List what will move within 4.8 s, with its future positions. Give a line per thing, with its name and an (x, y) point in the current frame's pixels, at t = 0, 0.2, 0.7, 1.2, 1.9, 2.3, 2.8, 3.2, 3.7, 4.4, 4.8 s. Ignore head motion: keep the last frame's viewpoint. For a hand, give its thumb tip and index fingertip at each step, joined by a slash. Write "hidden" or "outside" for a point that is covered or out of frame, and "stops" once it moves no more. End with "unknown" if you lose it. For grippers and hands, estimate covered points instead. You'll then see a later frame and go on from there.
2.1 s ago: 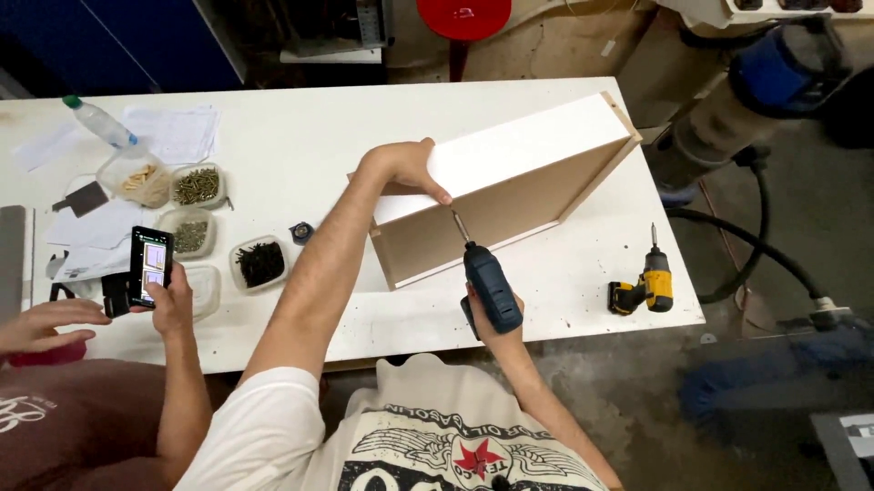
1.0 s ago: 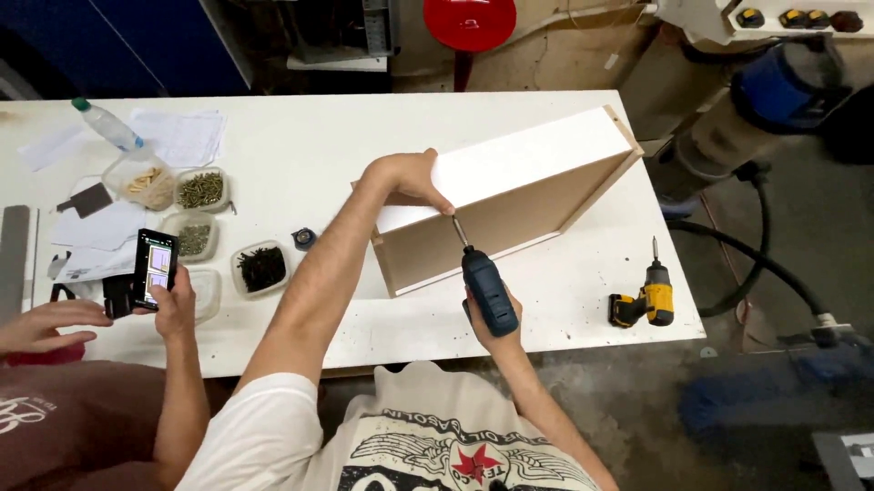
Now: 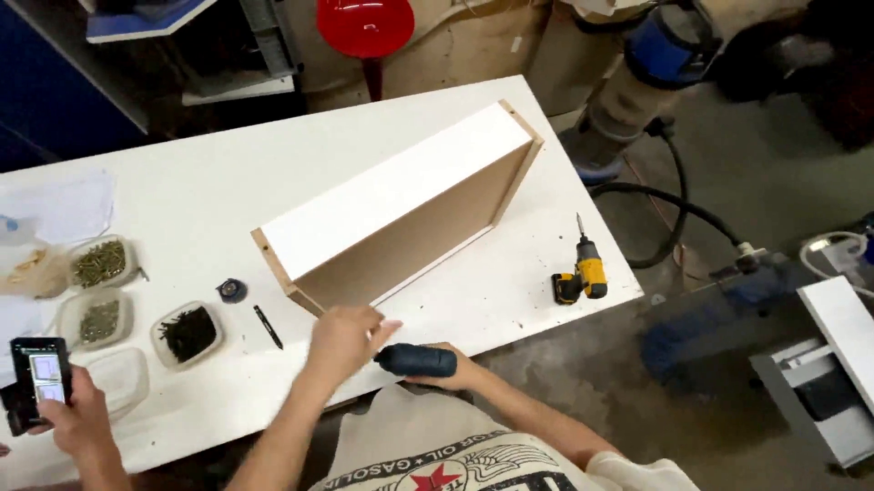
white wooden drawer box: (403, 211) (403, 211) (403, 211) (403, 211) (403, 211) (403, 211) (403, 211) (412, 212) (431, 214) (485, 199) (490, 196)
dark blue cordless drill: (417, 360) (387, 365) (259, 367) (242, 350) (230, 351) (222, 345) (210, 357) stops
yellow and black impact driver: (590, 274) (590, 274) (590, 274) (589, 263) (462, 332) (315, 355) (265, 336) (273, 345) stops
left hand: (393, 324)/(376, 334) (393, 381)/(382, 349) (267, 380)/(241, 359) (246, 364)/(221, 344) (227, 368)/(208, 349) (229, 364)/(199, 349) (253, 318)/(225, 305) (294, 240)/(296, 223) (355, 265)/(345, 280) (495, 295)/(479, 318) (528, 287)/(514, 303)
right hand: (414, 382)/(408, 367) (382, 388)/(374, 370) (418, 354)/(426, 335) (568, 267)/(611, 248) (468, 351)/(449, 325) (310, 375)/(315, 335) (249, 349)/(270, 318) (357, 313)/(360, 314) (442, 213)/(474, 187) (517, 189)/(488, 159) (558, 223)/(540, 244)

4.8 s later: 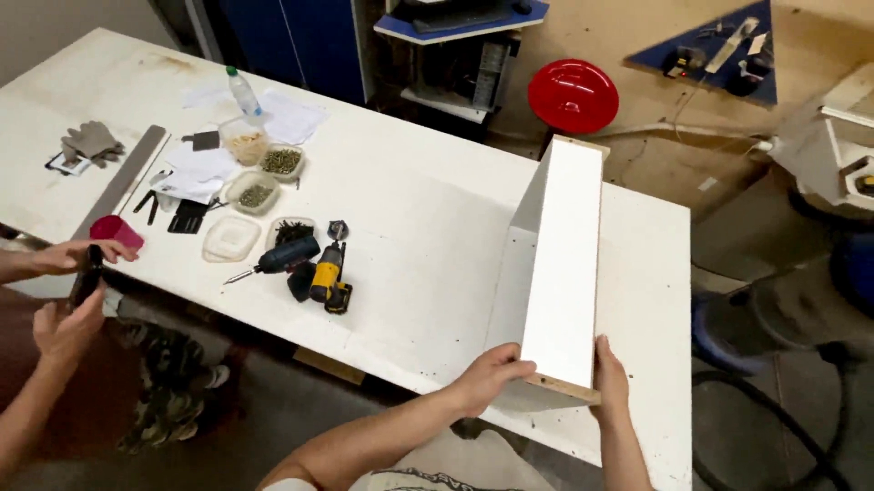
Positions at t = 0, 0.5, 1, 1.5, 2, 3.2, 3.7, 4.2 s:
white wooden drawer box: (553, 270) (549, 273) (546, 264) (582, 264) (562, 214) (536, 206) stops
left hand: (533, 365)/(511, 370) (533, 371)/(518, 369) (538, 321)/(554, 317) (574, 224)/(583, 209) (543, 186)/(539, 184) (476, 309)/(486, 300) outside outside
right hand: (603, 335)/(578, 346) (511, 393)/(576, 395) (491, 372)/(569, 392) (561, 375)/(628, 379) (655, 276)/(661, 276) outside outside outside

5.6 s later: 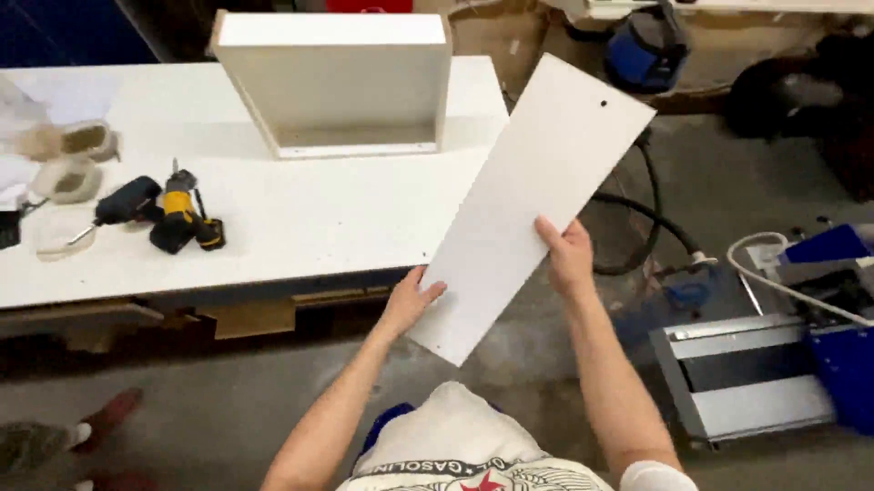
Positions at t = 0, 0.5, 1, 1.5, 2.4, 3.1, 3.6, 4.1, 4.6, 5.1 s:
long white panel: (530, 207) (374, 297) (375, 245) (374, 211) (374, 211) (390, 224) stops
left hand: (448, 282)/(435, 271) (320, 295)/(305, 320) (247, 250)/(229, 254) (278, 230)/(272, 244) (295, 218)/(279, 231) (200, 192)/(202, 205) (115, 206)/(104, 188) (88, 194)/(93, 175) (10, 159)/(6, 178) (72, 142)/(80, 143)
right hand: (536, 215)/(541, 210) (470, 227)/(484, 220) (502, 219)/(493, 250) (456, 183)/(466, 191) (435, 189)/(455, 196) (327, 218)/(334, 218) (273, 214)/(295, 219) (266, 208)/(283, 212) (267, 207)/(285, 210) (265, 203)/(281, 205)

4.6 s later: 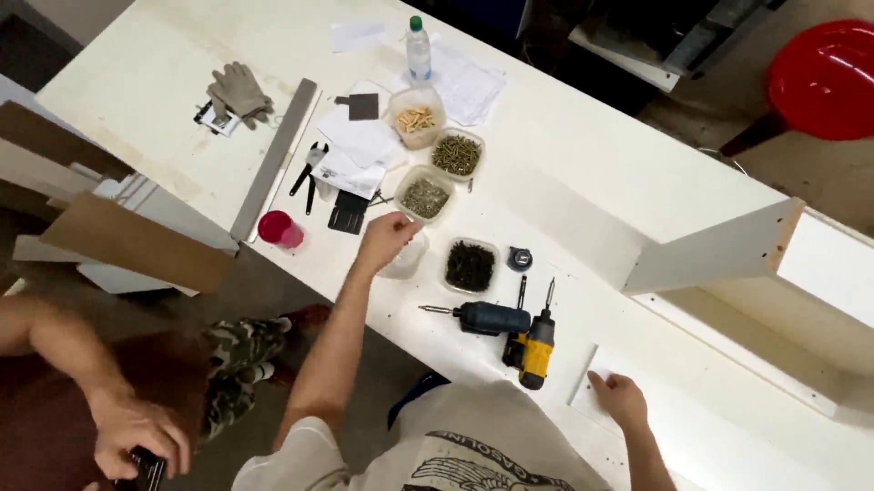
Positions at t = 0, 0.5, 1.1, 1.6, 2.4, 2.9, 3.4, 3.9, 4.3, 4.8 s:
left hand: (420, 223)/(406, 239) (450, 173)/(454, 173) (456, 160)/(460, 152) (457, 144)/(458, 137) (447, 121)/(462, 121) (452, 140)/(461, 133) (419, 121)/(417, 122) (426, 122)/(420, 125) (419, 106)/(414, 117) (596, 296)/(590, 310)
right hand: (591, 372)/(611, 397) (592, 368)/(613, 392) (595, 365)/(613, 390) (595, 366)/(615, 390) (596, 366)/(614, 391) (596, 365)/(616, 389) (595, 360)/(608, 389) (596, 358)/(613, 383) (595, 354)/(611, 381) (606, 334)/(605, 313)

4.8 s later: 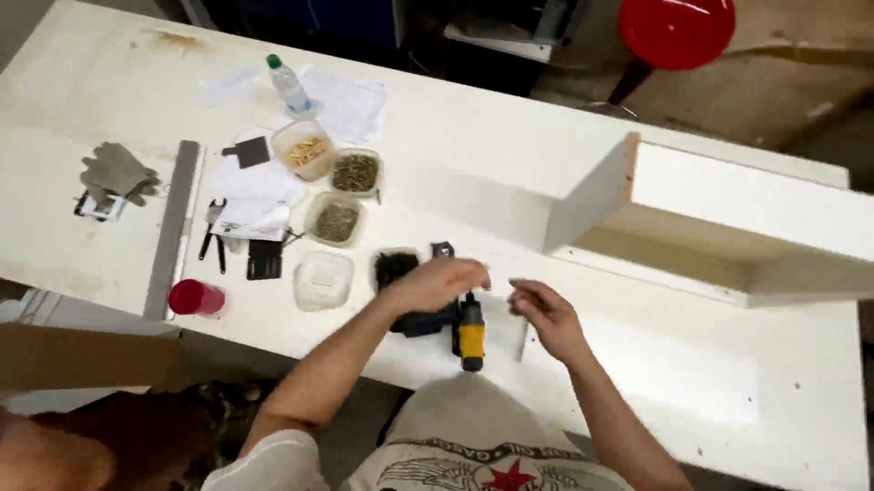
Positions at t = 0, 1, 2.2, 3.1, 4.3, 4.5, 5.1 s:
white wooden drawer box: (717, 225) (717, 225) (717, 225) (717, 225) (717, 225) (717, 225) (689, 218)
small wooden dowel: hidden hidden (623, 420) (740, 390) stops
left hand: (485, 272)/(488, 287) (542, 375)/(529, 363) (621, 419)/(602, 416) (651, 407)/(650, 385) (494, 339)/(489, 333) (497, 337)/(495, 334) (588, 248)/(553, 225)
right hand: (517, 303)/(513, 284) (534, 345)/(531, 339) (615, 416)/(610, 412) (736, 400)/(734, 398) (737, 428)/(755, 413) (736, 421)/(755, 405) (772, 304)/(802, 298)

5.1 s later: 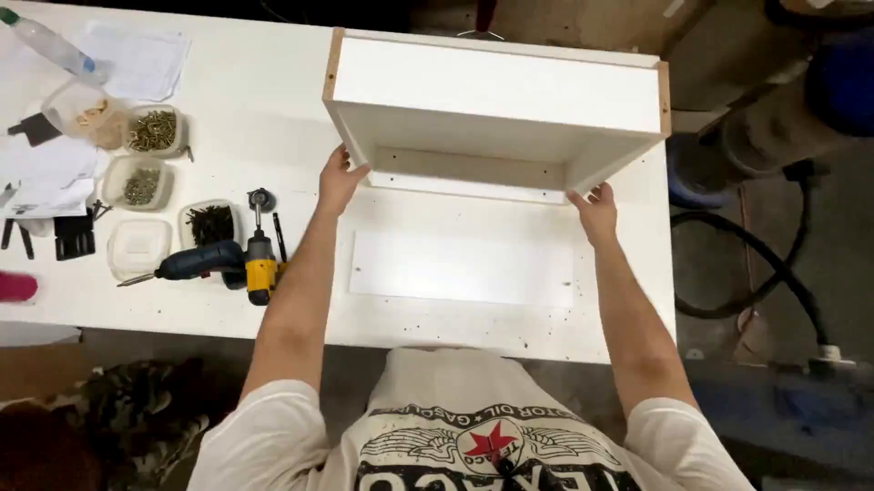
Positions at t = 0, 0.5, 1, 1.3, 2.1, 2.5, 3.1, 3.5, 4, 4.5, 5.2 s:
white wooden drawer box: (489, 120) (493, 123) (502, 197) (494, 211) (512, 197) (517, 192) (513, 194) (519, 190) (515, 190) (512, 193) (511, 203)
left hand: (372, 162)/(344, 145) (366, 169)/(353, 161) (358, 232)/(348, 222) (353, 252)/(341, 239) (367, 265)/(361, 256) (370, 268)/(368, 272) (365, 274)/(363, 276) (369, 263)/(359, 264) (370, 261)/(358, 259) stops
right hand: (567, 191)/(599, 182) (588, 184)/(598, 181) (596, 255)/(607, 249) (590, 269)/(600, 262) (574, 276)/(584, 282) (571, 281)/(581, 294) (568, 283)/(581, 292) (573, 279)/(584, 291) (571, 279)/(582, 292) (566, 281)/(578, 299) (569, 281)/(577, 289)

